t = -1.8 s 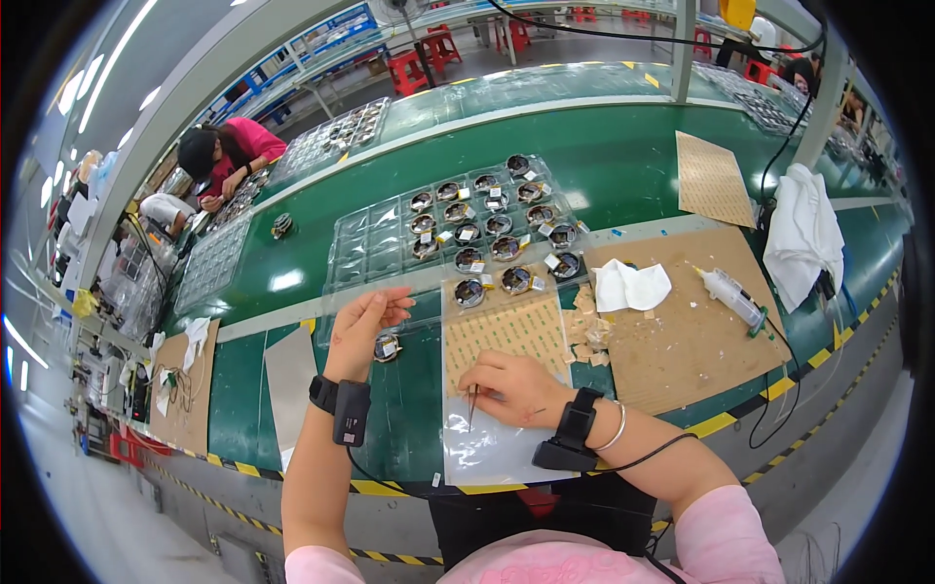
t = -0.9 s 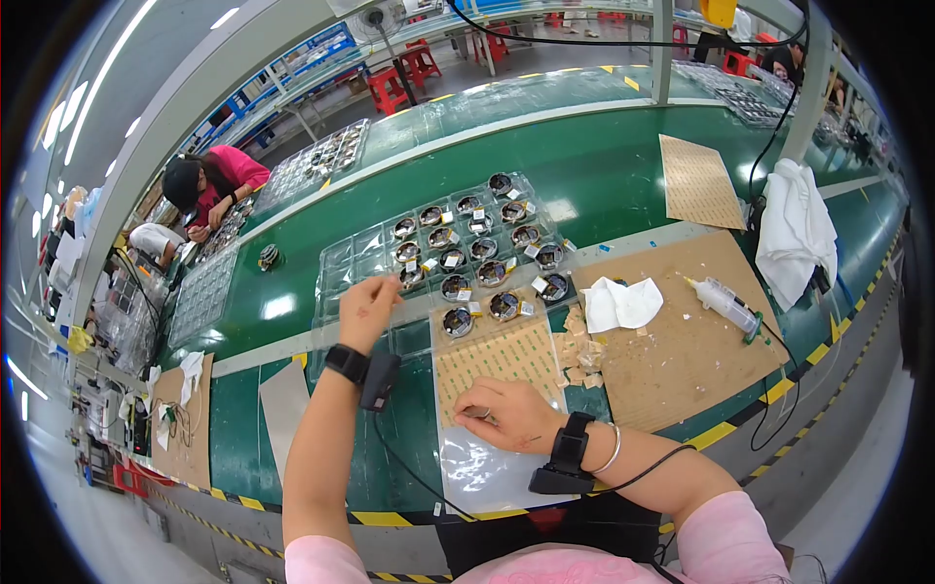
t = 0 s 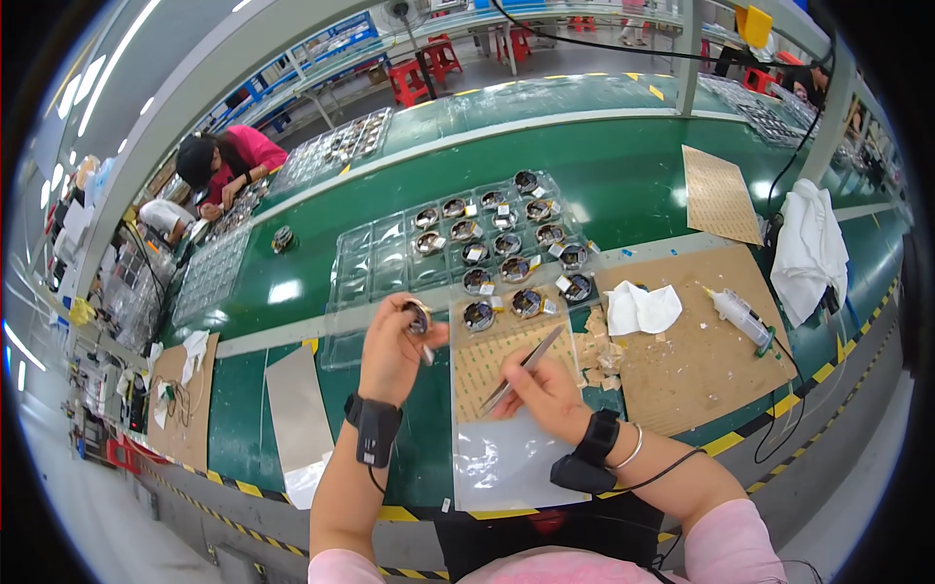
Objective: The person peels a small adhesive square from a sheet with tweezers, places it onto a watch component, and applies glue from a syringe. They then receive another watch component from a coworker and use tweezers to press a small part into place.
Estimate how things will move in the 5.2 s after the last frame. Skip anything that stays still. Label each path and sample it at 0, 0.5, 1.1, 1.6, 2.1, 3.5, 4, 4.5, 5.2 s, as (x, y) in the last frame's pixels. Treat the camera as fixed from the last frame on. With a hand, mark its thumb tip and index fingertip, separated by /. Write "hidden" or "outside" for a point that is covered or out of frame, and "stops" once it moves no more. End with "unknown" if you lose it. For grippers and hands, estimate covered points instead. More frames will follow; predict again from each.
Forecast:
round gold watch case with circuit board: (416, 317) (461, 394) (471, 407) (471, 408) (471, 409) (474, 418) (473, 414) (479, 420) (482, 429)
metal tweezers: (522, 369) (548, 379) (529, 405) (532, 403) (530, 403) (535, 388) (542, 377) (515, 458) (521, 464)
left hand: (412, 314)/(415, 298) (483, 414)/(469, 371) (489, 429)/(478, 383) (485, 426)/(484, 385) (480, 430)/(483, 387) (478, 443)/(495, 396) (480, 436)/(496, 383) (486, 438)/(500, 384) (484, 449)/(500, 410)
right hand: (497, 383)/(500, 383) (515, 388)/(528, 372) (500, 416)/(492, 399) (498, 415)/(500, 395) (499, 415)/(500, 398) (506, 410)/(513, 401) (507, 390)/(514, 377) (500, 419)/(488, 403) (510, 432)/(492, 423)

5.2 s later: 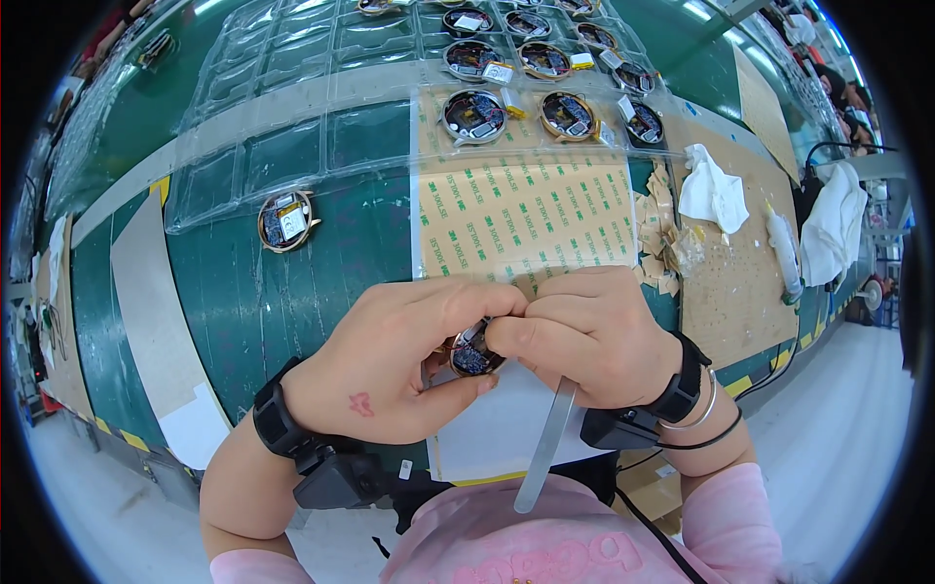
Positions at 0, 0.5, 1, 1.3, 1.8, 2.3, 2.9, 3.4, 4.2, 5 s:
round gold watch case with circuit board: (476, 347) (479, 356) (480, 357) (479, 357) (471, 333) (471, 322) (477, 317) (475, 314) (482, 330) (469, 309)
metal tweezers: (555, 423) (575, 421) (595, 410) (607, 399) (706, 307) (713, 250) (788, 274) (544, 391) (511, 392) (547, 405)
left hand: (475, 380)/(516, 313) (475, 392)/(517, 320) (479, 397)/(529, 317) (477, 398)/(525, 323) (479, 381)/(515, 308) (478, 366)/(515, 292) (482, 362)/(519, 285) (490, 359)/(507, 278) (493, 366)/(512, 294) (482, 337)/(499, 272)
right hand: (524, 352)/(499, 338) (530, 358)/(519, 350) (525, 354)/(529, 356) (519, 364)/(528, 356) (607, 272)/(599, 262) (688, 257)/(698, 254) (739, 248)/(727, 251) (526, 325)/(503, 302) (511, 322)/(501, 308) (515, 342)/(519, 335)

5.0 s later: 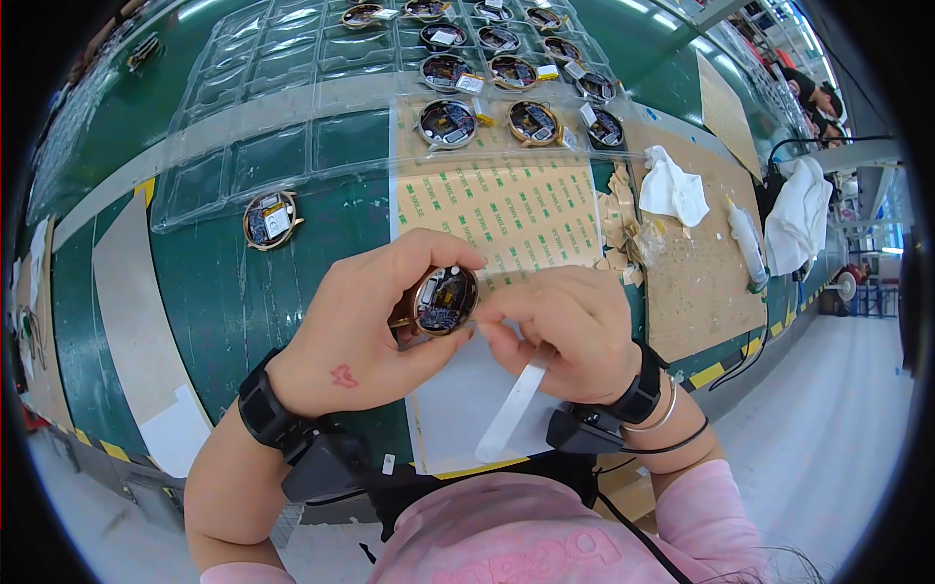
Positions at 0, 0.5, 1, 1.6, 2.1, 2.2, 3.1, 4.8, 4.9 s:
round gold watch case with circuit board: (444, 299) (448, 308) (449, 310) (446, 311) (445, 313) (447, 313) (448, 311) (445, 320) (445, 320)
metal tweezers: (523, 388) (486, 380) (475, 374) (475, 374) (476, 371) (478, 371) (481, 368) (497, 376) (499, 376)
left hand: (457, 327)/(471, 263) (462, 339)/(473, 274) (464, 334)/(476, 271) (477, 334)/(476, 273) (477, 335)/(475, 273) (478, 335)/(476, 275) (474, 336)/(471, 267) (471, 354)/(467, 274) (473, 354)/(467, 273)
right hand: (488, 331)/(492, 321) (488, 311)/(467, 291) (477, 304)/(475, 294) (476, 305)/(477, 302) (471, 310)/(480, 309) (471, 310)/(479, 309) (477, 306)/(469, 294) (478, 309)/(482, 306) (479, 308)/(482, 305)

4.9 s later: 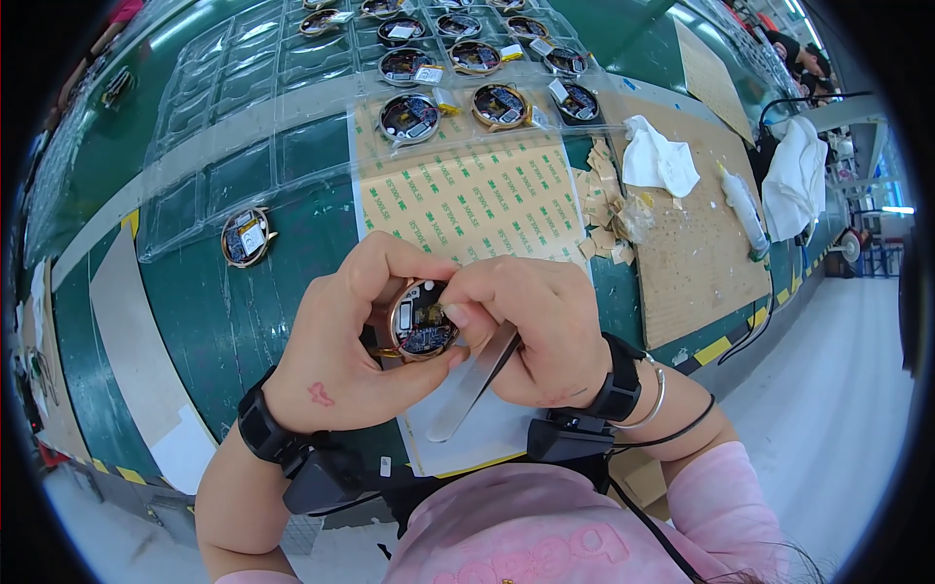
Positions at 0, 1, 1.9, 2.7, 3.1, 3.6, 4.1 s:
round gold watch case with circuit board: (422, 320) (426, 296) (430, 298) (425, 282) (425, 274) (431, 260) (425, 255)
metal tweezers: (481, 372) (607, 265) (658, 202) (690, 260) (589, 284) (584, 274) (581, 281)
left hand: (454, 352)/(439, 270) (455, 340)/(449, 247) (422, 313)/(465, 255) (438, 306)/(459, 250) (443, 310)/(439, 212) (445, 299)/(439, 206) (446, 294)/(432, 204)
right hand: (455, 304)/(456, 302) (547, 229)/(543, 223) (639, 202)/(652, 204) (670, 245)/(655, 251) (536, 294)/(552, 278) (521, 285)/(535, 277) (531, 291)/(541, 287)

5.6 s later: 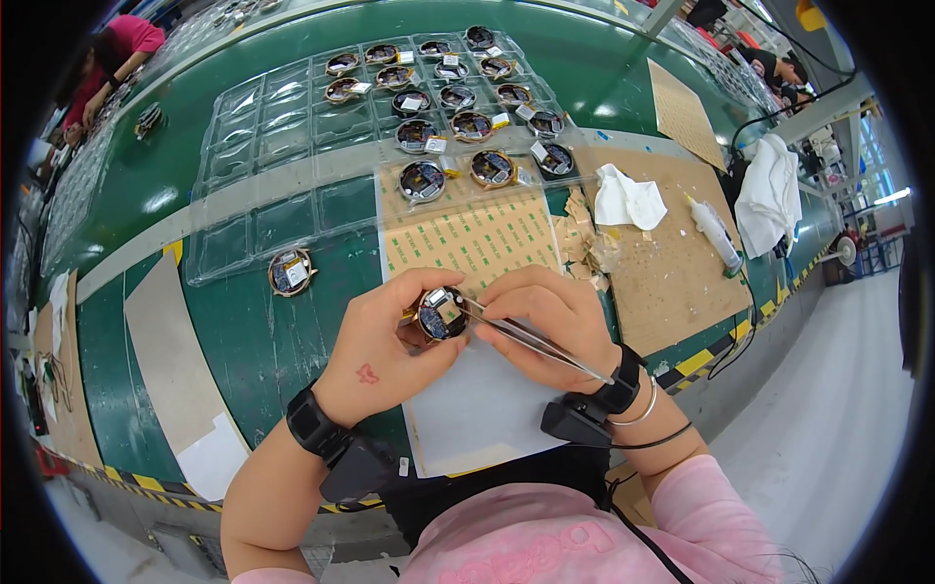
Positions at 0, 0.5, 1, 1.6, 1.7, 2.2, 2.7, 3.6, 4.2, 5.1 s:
round gold watch case with circuit board: (443, 312) (442, 312) (441, 313) (440, 309) (439, 305) (437, 301) (427, 251) (445, 277) (444, 297) (443, 303)
metal tweezers: (538, 343) (546, 321) (549, 315) (558, 304) (583, 290) (653, 254) (612, 264) (506, 292) (509, 293) (499, 300)
small tan adhesive square: (450, 311) (446, 308) (445, 309) (455, 310) (479, 293) hidden hidden hidden hidden hidden
left hand: (459, 339)/(460, 281) (458, 339)/(456, 278) (460, 337)/(457, 279) (459, 335)/(458, 276) (458, 333)/(454, 273) (455, 333)/(452, 269) (421, 323)/(416, 210) (442, 317)/(445, 239) (435, 304)/(449, 257) (435, 309)/(448, 265)
right hand: (483, 328)/(494, 314) (488, 325)/(499, 308) (491, 322)/(496, 311) (508, 312)/(515, 299) (532, 296)/(539, 286) (621, 241)/(628, 238) (492, 291)/(472, 285) (478, 290)/(459, 260) (479, 296)/(468, 278) (464, 302)/(473, 286)

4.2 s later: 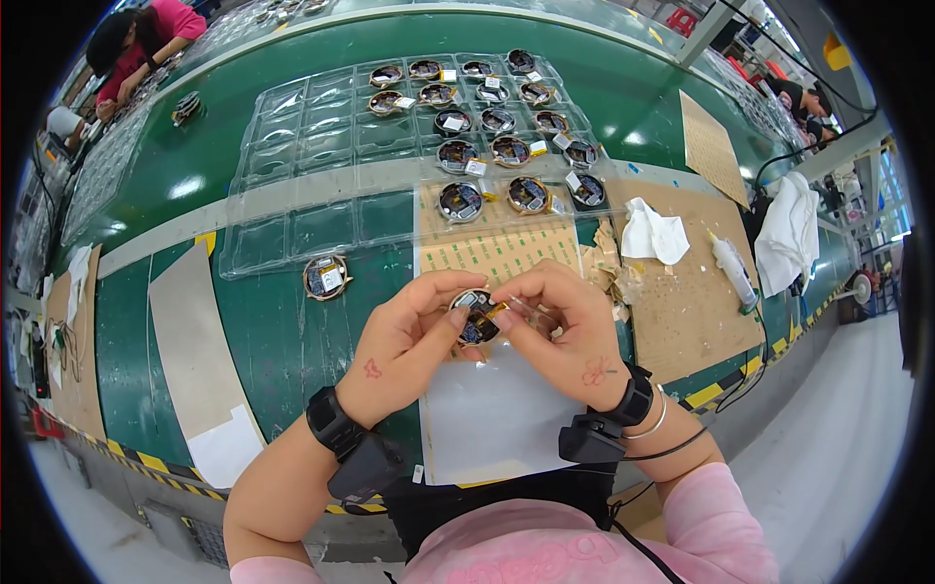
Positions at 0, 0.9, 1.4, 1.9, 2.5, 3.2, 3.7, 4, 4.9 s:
round gold watch case with circuit board: (473, 315) (471, 320) (475, 317) (470, 303) (470, 305) (473, 302) (476, 320) (463, 324) (328, 267)
metal tweezers: (535, 317) (524, 323) (525, 312) (527, 308) (510, 273) (507, 275) (511, 285) (500, 308) (525, 264)
left hand: (464, 321)/(481, 277) (463, 326)/(479, 285) (463, 328)/(480, 282) (460, 314)/(470, 269) (461, 315)/(474, 268) (462, 315)/(470, 257) (475, 347)/(483, 274) (463, 320)/(475, 286) (361, 284)/(334, 244)
right hand: (506, 317)/(498, 299) (491, 322)/(501, 307) (483, 317)/(497, 307) (480, 301)/(485, 287) (474, 295)/(492, 280) (483, 301)/(482, 296) (481, 323)/(482, 306) (471, 335)/(477, 325) (502, 278)/(498, 272)

